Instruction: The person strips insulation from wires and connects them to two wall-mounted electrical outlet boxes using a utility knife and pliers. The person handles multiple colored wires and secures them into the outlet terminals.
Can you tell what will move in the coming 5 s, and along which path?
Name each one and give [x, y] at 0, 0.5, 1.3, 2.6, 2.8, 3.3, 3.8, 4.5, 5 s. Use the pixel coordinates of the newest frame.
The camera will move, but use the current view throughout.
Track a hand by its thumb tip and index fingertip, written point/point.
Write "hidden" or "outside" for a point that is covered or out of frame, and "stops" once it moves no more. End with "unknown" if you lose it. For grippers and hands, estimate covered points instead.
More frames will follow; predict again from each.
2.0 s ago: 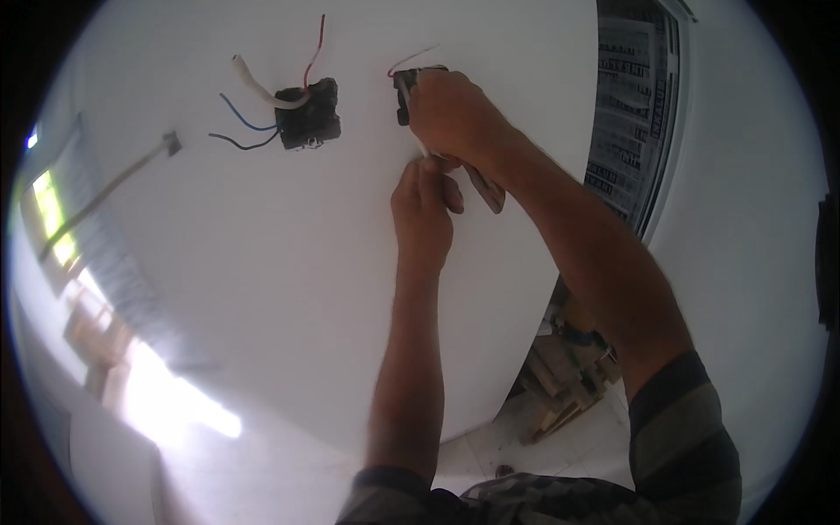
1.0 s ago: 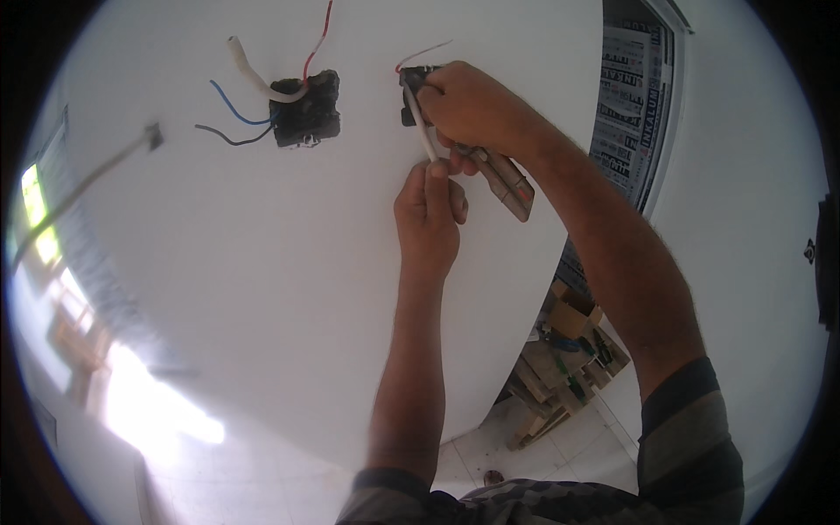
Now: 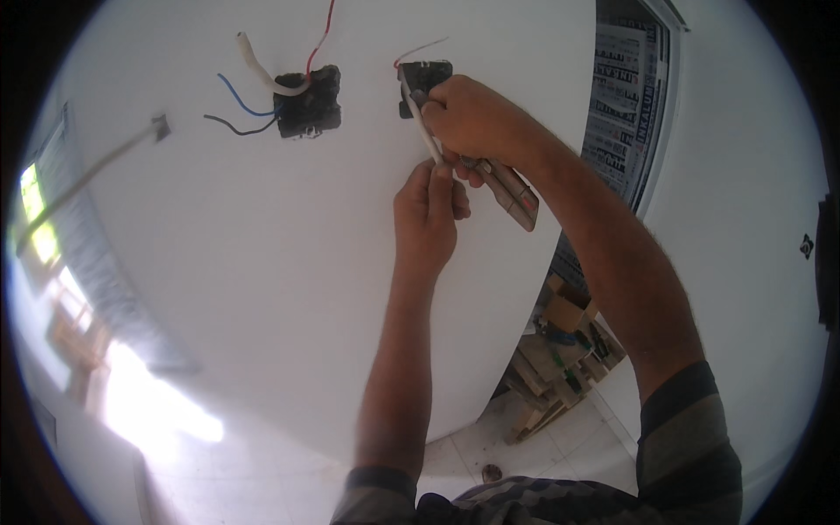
utility knife: [482, 163] [486, 167] [483, 195] [492, 211] [495, 217] [500, 216] [503, 225] [500, 222] [507, 230]
white sheathed cable with blue and black wires: [421, 122] [425, 127] [418, 133] [423, 129] [425, 130] [425, 133] [423, 136] [425, 138] [430, 140]
left hand: [442, 162]/[465, 177] [386, 167]/[376, 167] [397, 103]/[406, 95] [411, 125]/[411, 116] [412, 125]/[411, 116] [415, 139]/[415, 131] [414, 144]/[417, 128] stops
right hand: [437, 116]/[441, 134] [445, 119]/[450, 143] [445, 138]/[448, 167] [462, 153]/[465, 186] [464, 159]/[469, 191] [468, 160]/[472, 190] [470, 174]/[475, 201] [471, 181]/[478, 200] [475, 178]/[481, 206]

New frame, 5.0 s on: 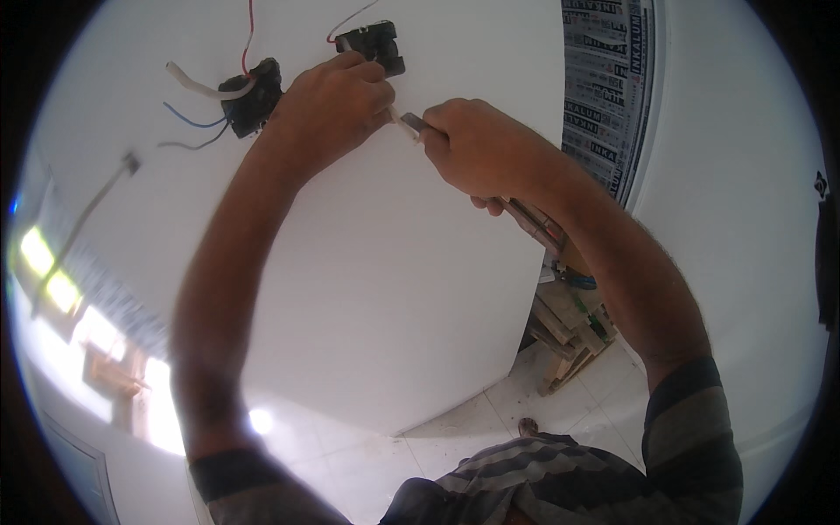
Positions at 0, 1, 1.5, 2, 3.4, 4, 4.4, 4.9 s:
utility knife: [482, 184] [482, 203] [488, 208] [517, 271] [433, 149] [440, 147] [473, 165] [462, 152]
white sheathed cable with blue and black wires: [388, 106] [377, 110] [378, 110] [364, 102] [360, 93] [360, 93] [362, 99] [367, 99]
left hand: [376, 113]/[376, 97] [372, 124]/[372, 124] [374, 130]/[378, 116] [369, 118]/[378, 93] [367, 132]/[368, 143] [375, 145]/[373, 148] [372, 105]/[375, 118] [383, 108]/[376, 127]
right hand: [435, 136]/[449, 163] [435, 156]/[448, 180] [439, 161]/[454, 189] [476, 249]/[484, 268] [398, 146]/[398, 157] [401, 143]/[410, 155] [438, 132]/[438, 150] [426, 127]/[433, 142]

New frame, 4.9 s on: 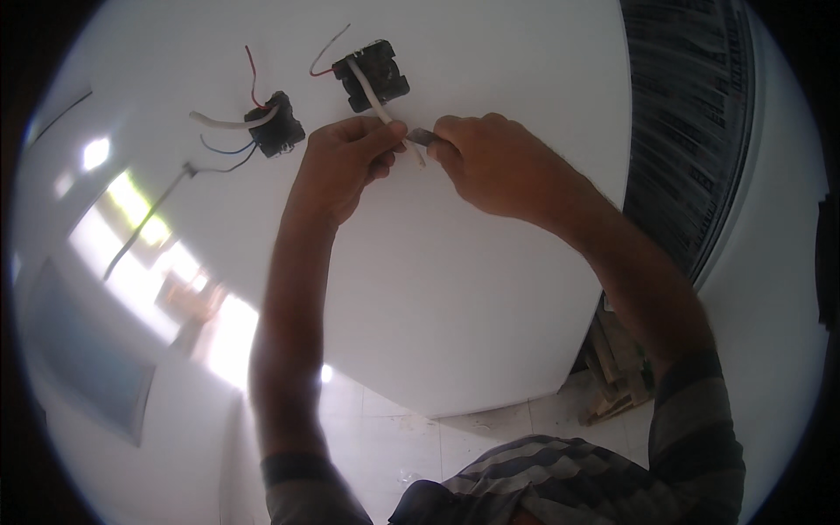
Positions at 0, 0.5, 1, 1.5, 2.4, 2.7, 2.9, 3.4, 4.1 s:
utility knife: [483, 173] [488, 172] [487, 171] [486, 172] [491, 189] [506, 258] [511, 206] [446, 180] [441, 110]
white sheathed cable with blue and black wires: [385, 114] [386, 114] [386, 114] [385, 113] [387, 116] [384, 112] [381, 112] [370, 113] [373, 81]
left hand: [400, 124]/[396, 142] [405, 124]/[395, 144] [403, 124]/[399, 143] [403, 124]/[402, 141] [408, 125]/[399, 147] [411, 125]/[404, 142] [410, 135]/[405, 136] [383, 150]/[388, 136] [372, 83]/[374, 63]
right hand: [440, 145]/[456, 158] [443, 146]/[462, 160] [442, 143]/[460, 159] [438, 150]/[457, 161] [446, 170]/[464, 183] [460, 241]/[474, 249] [464, 192]/[483, 207] [393, 174]/[411, 179] [393, 87]/[394, 102]

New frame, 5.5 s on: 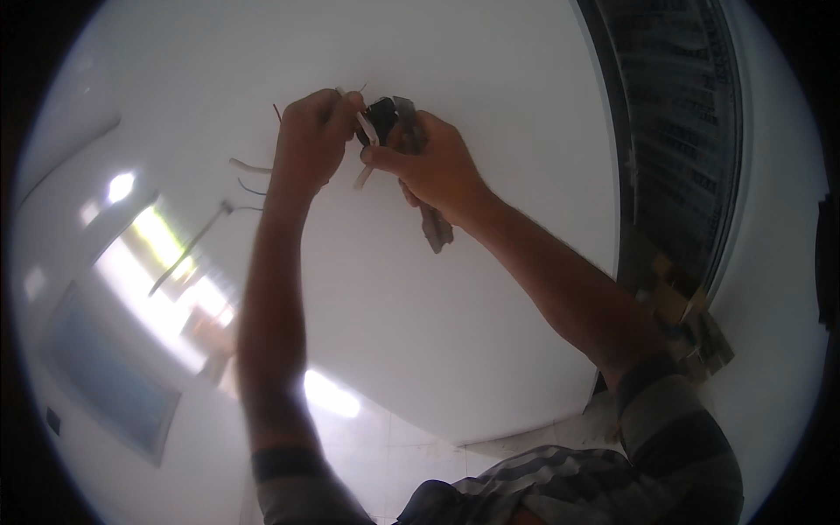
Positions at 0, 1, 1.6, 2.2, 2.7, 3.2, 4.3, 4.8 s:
utility knife: [423, 175] [404, 145] [398, 140] [549, 396] [535, 192] [428, 119] [423, 109] [413, 110]
white sheathed cable with blue and black wires: [362, 121] [330, 88] [332, 89] [326, 96] stops
strip of white outer cable sheath: [365, 171] [404, 157] [401, 146] [383, 154] stops
left hand: [357, 95]/[356, 116] [325, 57]/[317, 74] [319, 52]/[314, 66] [393, 148]/[370, 138] [385, 165]/[371, 145] [390, 163]/[377, 145] [385, 160]/[382, 151] [389, 155]/[385, 151]
right hand: [371, 154]/[389, 152] [391, 147]/[392, 135] [399, 146]/[400, 139] [549, 393]/[535, 377] [543, 206]/[515, 164] [450, 125]/[409, 111] [446, 108]/[410, 99] [434, 113]/[407, 104]

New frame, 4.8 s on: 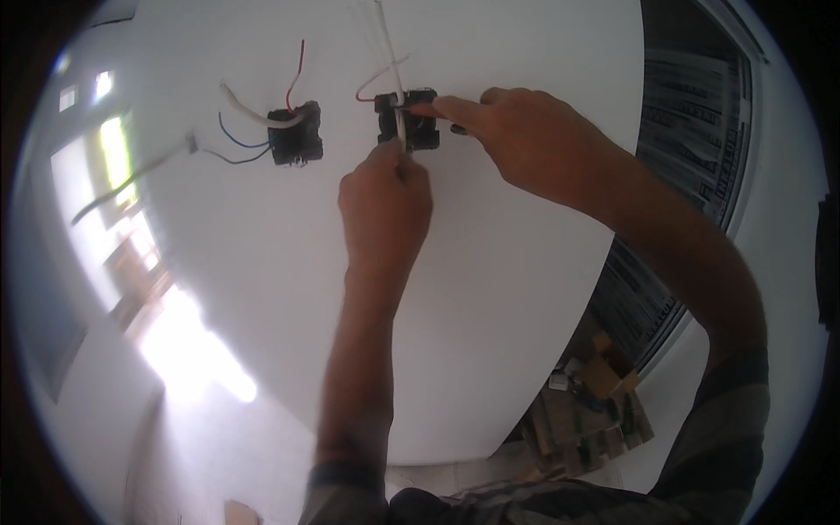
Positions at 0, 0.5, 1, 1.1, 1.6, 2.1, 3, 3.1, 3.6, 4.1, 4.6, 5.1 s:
utility knife: [462, 115] [465, 119] [561, 172] [571, 152] [460, 14] [430, 31] [513, 66] [520, 72] [452, 65] [482, 67] [468, 38] [461, 26]
white sheathed cable with blue and black wires: [390, 46] [390, 46] [390, 46] [390, 46] [398, 58] [387, 74] [395, 107] [390, 102] [385, 117] [361, 106] [423, 95] [417, 82]
strip of white outer cable sheath: [403, 144] [444, 171] hidden hidden hidden hidden hidden hidden hidden hidden hidden hidden
thin strip of white inner insulation: hidden hidden hidden hidden hidden hidden hidden hidden hidden [335, 114] [383, 153] hidden
left hand: [410, 154]/[403, 146] [440, 195]/[436, 188] [327, 265]/[322, 261] [306, 147]/[305, 151] [380, 37]/[373, 39] [375, 77]/[371, 72] [361, 100]/[357, 98] [352, 99]/[351, 96] [355, 114]/[350, 117] [317, 115]/[316, 122] [368, 168]/[356, 163] [348, 251]/[341, 261]
right hand: [486, 129]/[457, 106] [486, 134]/[455, 112] [556, 223]/[538, 201] [529, 201]/[516, 192] [407, 44]/[402, 55] [393, 77]/[402, 85] [441, 90]/[433, 103] [449, 87]/[437, 94] [394, 113]/[407, 123] [474, 147]/[480, 144] [414, 77]/[428, 89] [411, 75]/[414, 76]

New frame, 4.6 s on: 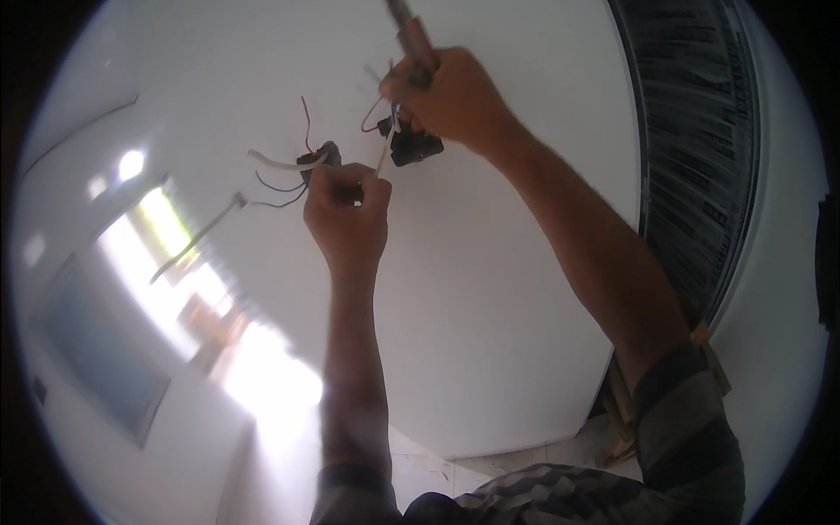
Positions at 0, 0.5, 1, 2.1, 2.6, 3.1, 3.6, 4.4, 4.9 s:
utility knife: [415, 42] [402, 35] [405, 72] [383, 80] [419, 39] [373, 85] [476, 82] [390, 86] [393, 88]
white sheathed cable with blue and black wires: [394, 105] [382, 98] [367, 105] [379, 139] [376, 148] [366, 150] [341, 145] [351, 130] [360, 134]
left hand: [374, 179]/[361, 177] [379, 252]/[376, 262] [355, 93]/[356, 104] [353, 158]/[352, 148] [354, 183]/[353, 174] [343, 164]/[337, 163] [308, 157]/[304, 167] [314, 121]/[309, 129] [327, 128]/[323, 135]
right hand: [382, 92]/[402, 97] [377, 93]/[383, 91] [363, 115]/[377, 120] [389, 101]/[399, 101] [394, 87]/[406, 97] [380, 138]/[390, 138] [473, 146]/[480, 141] [385, 118]/[397, 129] [389, 119]/[396, 127]

